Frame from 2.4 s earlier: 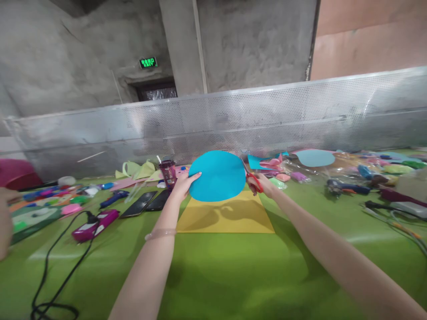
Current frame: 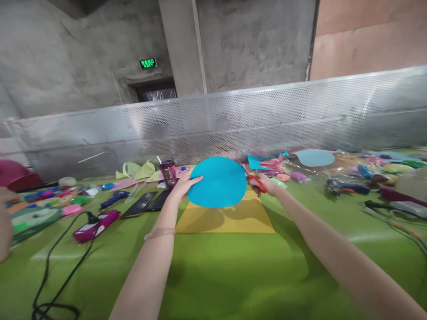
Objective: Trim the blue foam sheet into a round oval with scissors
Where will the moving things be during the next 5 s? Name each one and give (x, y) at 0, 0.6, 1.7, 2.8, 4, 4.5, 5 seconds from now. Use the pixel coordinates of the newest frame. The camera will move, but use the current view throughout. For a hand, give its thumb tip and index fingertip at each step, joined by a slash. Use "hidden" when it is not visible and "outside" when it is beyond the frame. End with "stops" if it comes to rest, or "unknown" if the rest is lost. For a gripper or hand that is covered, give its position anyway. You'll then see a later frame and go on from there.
blue foam oval: (218, 182) (217, 183) (216, 181) (216, 181) (223, 207) (226, 181) (218, 171)
red-handled scissors: (254, 180) (254, 181) (252, 180) (252, 180) (253, 179) (255, 169) (252, 175)
left hand: (204, 176)/(203, 173) (204, 177)/(203, 172) (202, 176)/(202, 173) (202, 175)/(202, 173) (212, 191)/(214, 188) (208, 177)/(208, 177) (200, 171)/(200, 171)
right hand: (248, 183)/(255, 188) (249, 185)/(252, 187) (247, 183)/(256, 188) (247, 184)/(255, 188) (242, 179)/(242, 181) (246, 169)/(250, 173) (246, 178)/(251, 183)

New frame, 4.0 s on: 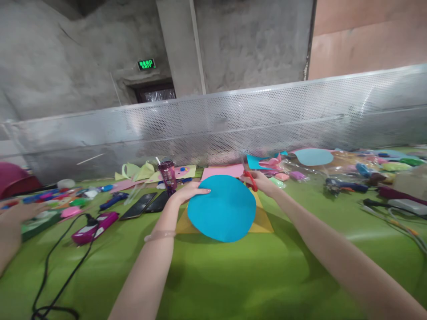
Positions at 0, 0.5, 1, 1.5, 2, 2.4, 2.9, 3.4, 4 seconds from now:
blue foam oval: (222, 207) (224, 181) (217, 171) stops
red-handled scissors: (252, 179) (254, 169) (250, 175) stops
left hand: (211, 191)/(213, 188) (206, 178)/(207, 178) (199, 171)/(199, 171) (197, 171)/(198, 170) (198, 171)/(199, 171) (198, 171)/(199, 169) (199, 171)/(199, 170) (199, 170)/(200, 170) (200, 170)/(200, 174)
right hand: (240, 179)/(241, 181) (245, 169)/(249, 173) (245, 178)/(250, 182) (244, 181)/(249, 186) (243, 179)/(250, 186) stops

